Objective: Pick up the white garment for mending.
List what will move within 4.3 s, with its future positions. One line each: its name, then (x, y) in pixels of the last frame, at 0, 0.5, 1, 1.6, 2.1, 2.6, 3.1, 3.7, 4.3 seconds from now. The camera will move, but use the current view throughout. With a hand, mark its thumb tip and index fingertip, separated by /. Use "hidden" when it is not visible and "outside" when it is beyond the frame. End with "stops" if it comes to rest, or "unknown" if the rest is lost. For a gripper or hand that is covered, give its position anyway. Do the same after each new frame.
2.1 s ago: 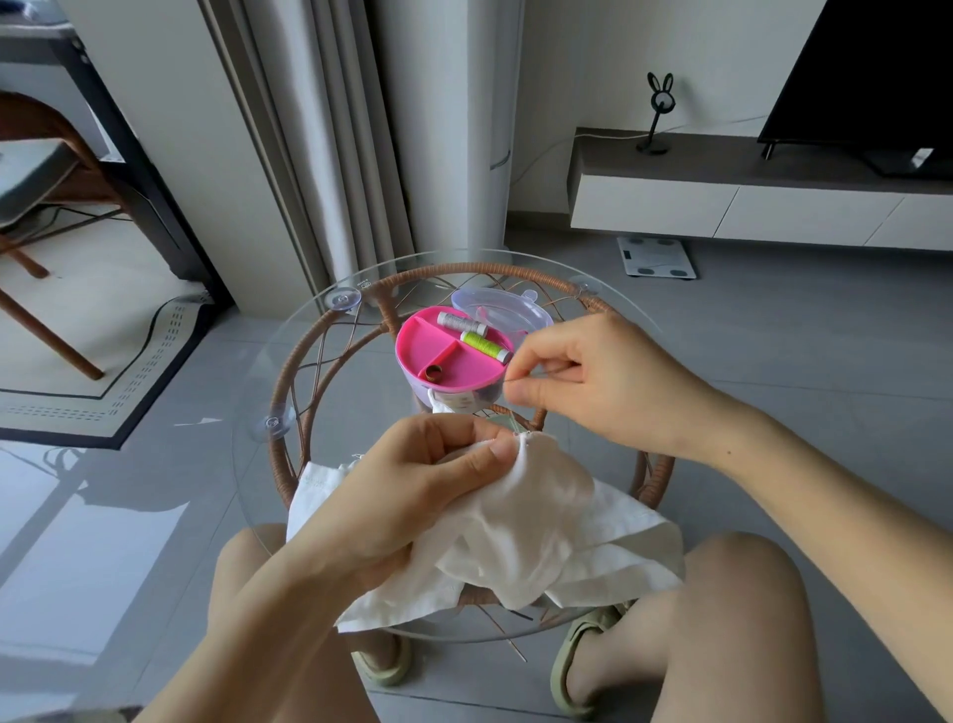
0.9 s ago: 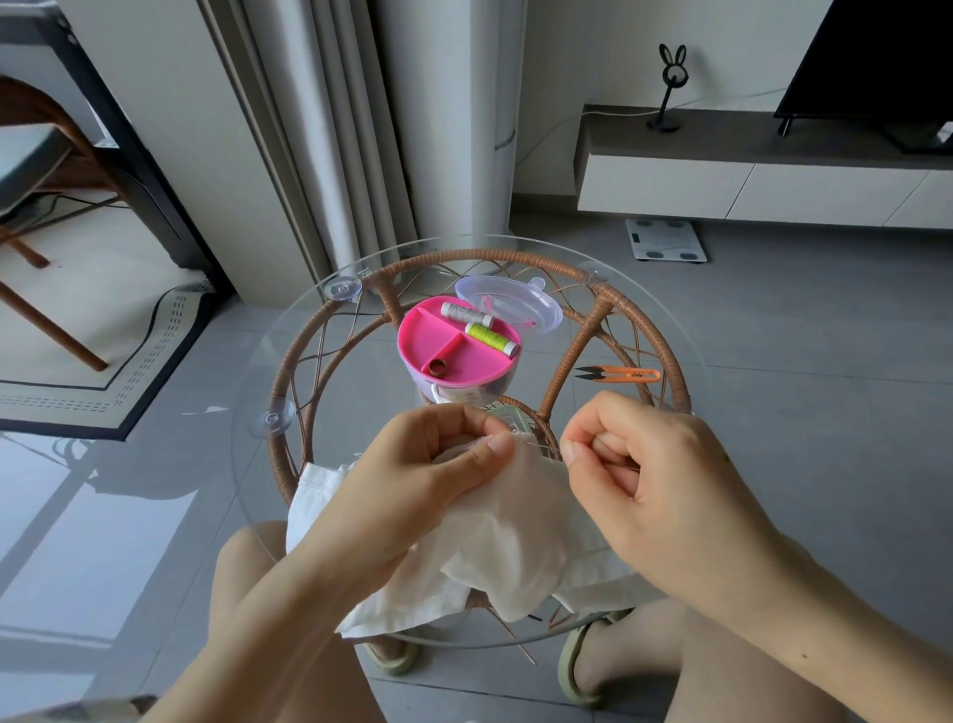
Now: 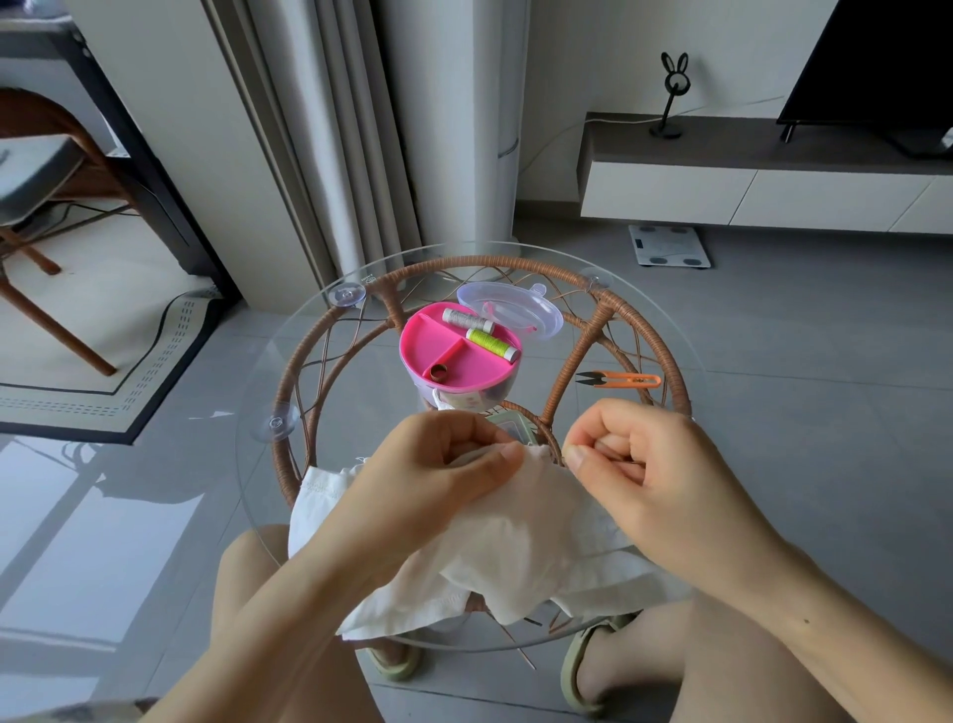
white garment: (494, 540) (500, 541) (499, 551) (502, 556) (501, 553) (499, 557) (490, 562) (499, 570) (497, 587)
sewing needle with white thread: (560, 458) (565, 455) (533, 459) (531, 456) (657, 351) (635, 349) (619, 353) (591, 359) (649, 337)
left hand: (527, 449)/(530, 457) (539, 454)/(545, 470) (544, 474)/(551, 482) (569, 457)/(558, 465) (541, 453)/(540, 468) (490, 474)/(503, 492) (472, 491)/(497, 505) (481, 517)/(506, 537) (482, 544)/(508, 566)
right hand: (561, 451)/(569, 477) (572, 453)/(570, 469) (553, 465)/(551, 482) (546, 451)/(528, 442) (650, 356)/(653, 372) (629, 355)/(627, 348) (519, 486)/(478, 475) (587, 336)/(581, 357) (661, 328)/(656, 348)

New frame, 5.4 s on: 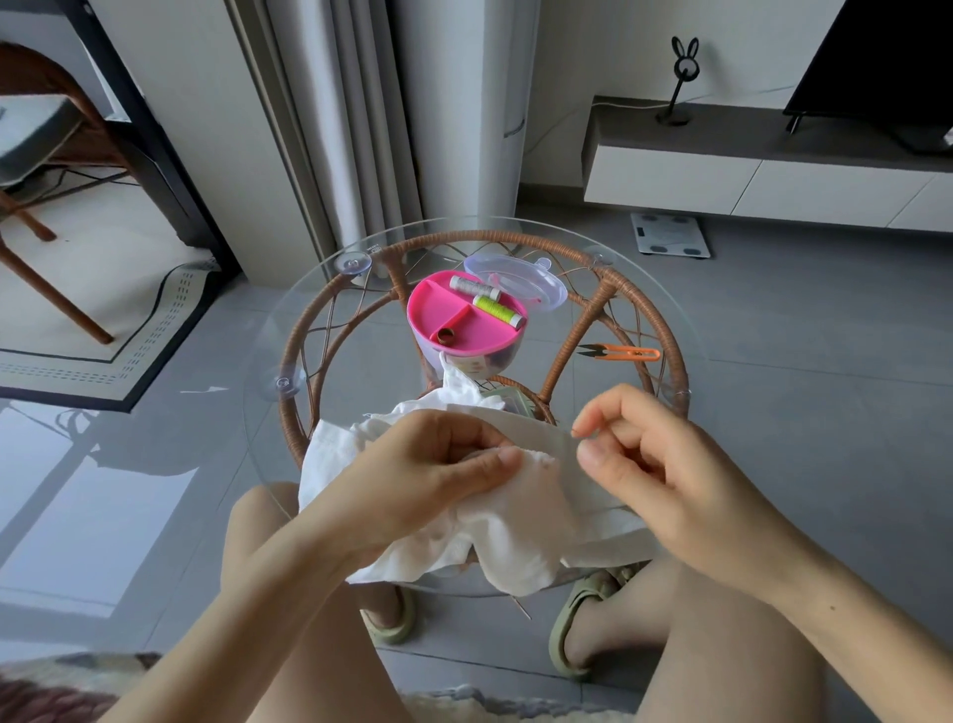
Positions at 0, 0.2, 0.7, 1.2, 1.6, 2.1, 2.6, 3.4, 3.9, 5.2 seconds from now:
sewing needle with white thread: (573, 440) (565, 469) (559, 468) (551, 472) (560, 459) (554, 458) (546, 448) (549, 429) (642, 311) (516, 411)
left hand: (520, 455)/(526, 476) (515, 453)/(524, 469) (517, 451)/(523, 468) (533, 457)/(534, 474) (525, 452)/(532, 470) (530, 457)/(532, 472) (534, 459)/(544, 472) (560, 433)/(561, 454) (513, 436)/(517, 459) (475, 450)/(470, 465)
right hand: (574, 448)/(573, 451) (583, 470)/(579, 494) (576, 476)/(569, 498) (558, 473)/(561, 495) (573, 464)/(552, 477) (569, 467)/(555, 480) (550, 463)/(543, 464) (555, 435)/(548, 419) (606, 346)/(604, 363) (532, 400)/(518, 398)

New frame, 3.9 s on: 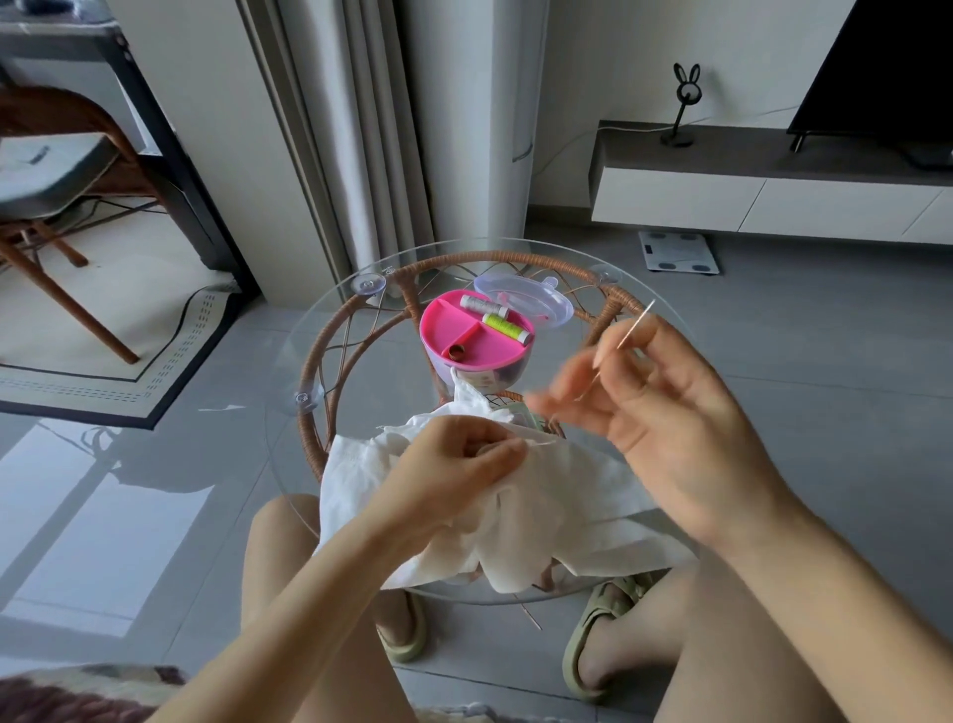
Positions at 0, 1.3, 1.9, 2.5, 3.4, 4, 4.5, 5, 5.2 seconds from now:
sewing needle with white thread: (634, 325) (522, 420) (743, 161) hidden hidden (581, 477) (575, 473) (563, 469) (569, 467)
left hand: (520, 446)/(524, 468) (483, 457)/(479, 471) (500, 465)/(506, 483) (511, 467)/(498, 484) (569, 478)/(555, 480) (537, 457)/(549, 470) (540, 455)/(550, 466) (546, 459)/(552, 472) (538, 452)/(540, 477)
right hand: (602, 357)/(600, 373) (537, 410)/(524, 409) (764, 138)/(756, 152) (524, 476)/(536, 494) (571, 490)/(586, 513) (585, 479)/(588, 505) (579, 474)/(584, 502) (570, 472)/(570, 495) (579, 472)/(575, 494)

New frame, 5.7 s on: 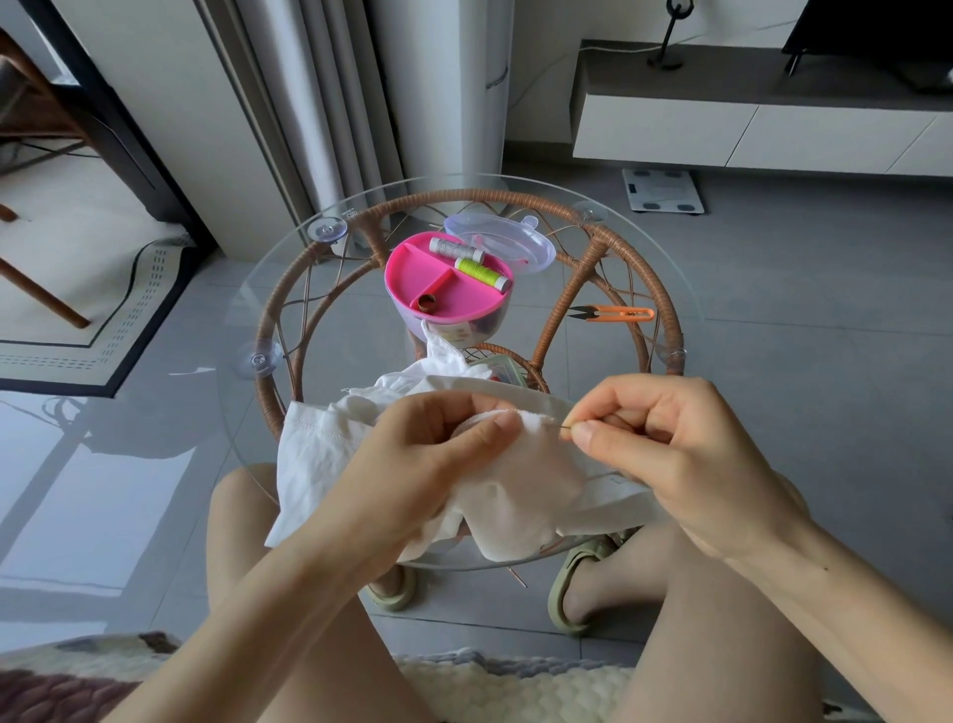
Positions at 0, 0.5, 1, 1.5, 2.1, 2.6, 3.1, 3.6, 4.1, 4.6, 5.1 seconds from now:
sewing needle with white thread: (561, 428) (549, 417) (549, 416) (543, 410) (506, 425) (682, 255) (602, 316) (618, 319) (636, 322) (704, 333) hidden
left hand: (515, 419)/(530, 440) (523, 422)/(550, 437) (541, 421)/(546, 436) (527, 416)/(548, 433) (532, 420)/(543, 444) (476, 394)/(493, 417) (454, 395)/(470, 421) (450, 392)/(462, 419) (446, 408)/(445, 423) (436, 418)/(446, 446) (488, 429)/(499, 461)
right hand: (571, 432)/(557, 446) (556, 432)/(546, 440) (552, 427)/(546, 437) (539, 420)/(524, 409) (517, 406)/(507, 413) (656, 270)/(680, 279) (596, 325)/(593, 316) (507, 432)/(492, 401) (641, 307)/(628, 339) (717, 334)/(719, 357) (499, 433)/(468, 416)

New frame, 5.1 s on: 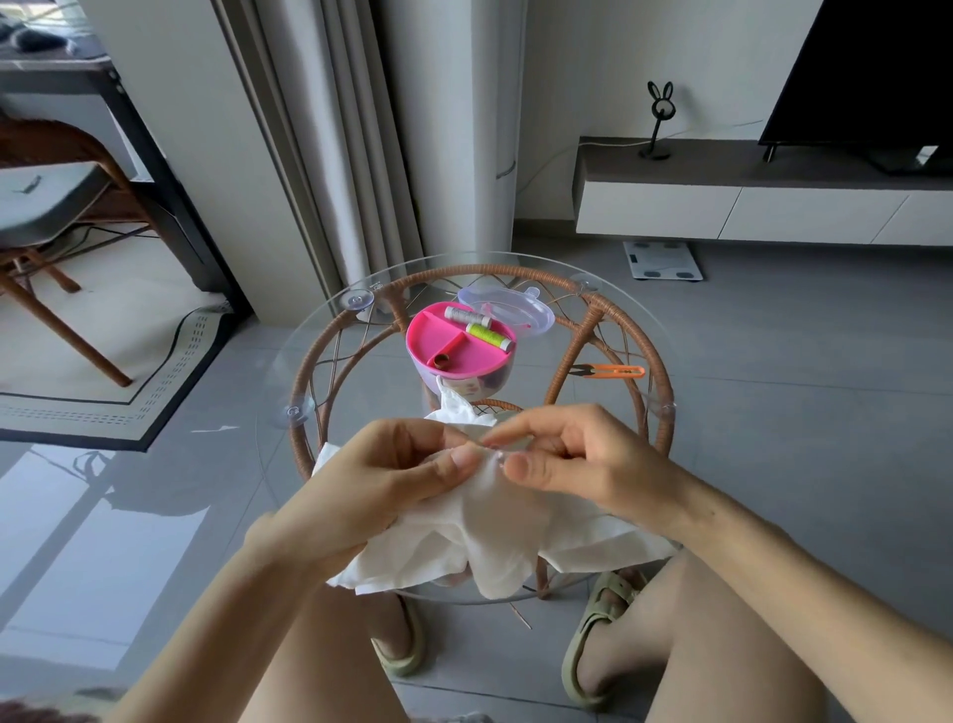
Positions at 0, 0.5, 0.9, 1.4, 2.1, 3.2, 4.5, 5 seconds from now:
white garment: (491, 510) (478, 509) (471, 509) (473, 524) (473, 530) (488, 493) (521, 499) (503, 507)
sewing needle with white thread: hidden hidden hidden (531, 449) (515, 461) hidden (649, 447) (623, 448)
left hand: (487, 454)/(496, 482) (475, 458)/(488, 486) (488, 451)/(494, 491) (511, 487)/(511, 488) (519, 486)/(509, 492) (451, 487)/(468, 481) (521, 449)/(539, 457) (549, 466)/(553, 485)
right hand: (496, 459)/(473, 448) (537, 480)/(554, 497) (536, 494)/(541, 488) (529, 455)/(527, 463) (525, 462)/(535, 467) (548, 433)/(571, 445) (592, 473)/(608, 489) (563, 477)/(591, 488)

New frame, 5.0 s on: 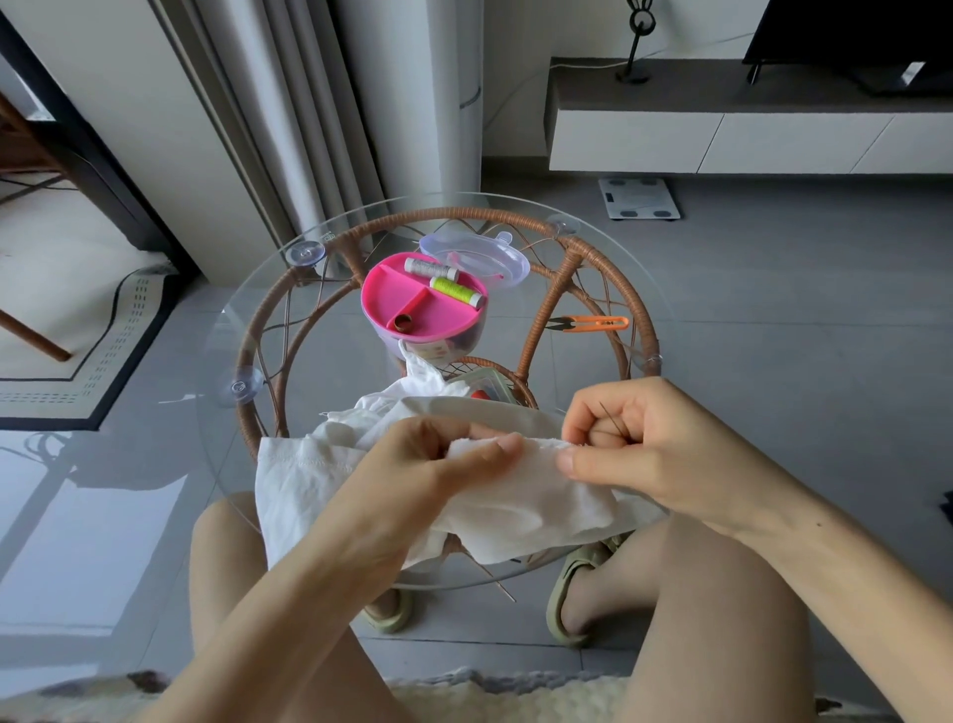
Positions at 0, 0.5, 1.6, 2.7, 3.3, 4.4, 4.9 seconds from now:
white garment: (476, 499) (457, 483) (461, 492) (458, 487) (454, 480) (450, 511) (460, 495)
sewing needle with white thread: (614, 422) (542, 426) (524, 440) (522, 432) (527, 421) (479, 433) (670, 309)
left hand: (529, 452)/(534, 472) (491, 428)/(505, 454) (498, 436)/(518, 429) (502, 427)/(522, 451) (499, 424)/(513, 443) (512, 420)/(517, 443) (427, 415)/(441, 428)
right hand: (545, 458)/(577, 469) (556, 422)/(537, 435) (532, 441)/(517, 455) (528, 437)/(510, 444) (522, 421)/(527, 435) (487, 418)/(483, 421) (667, 314)/(664, 318)

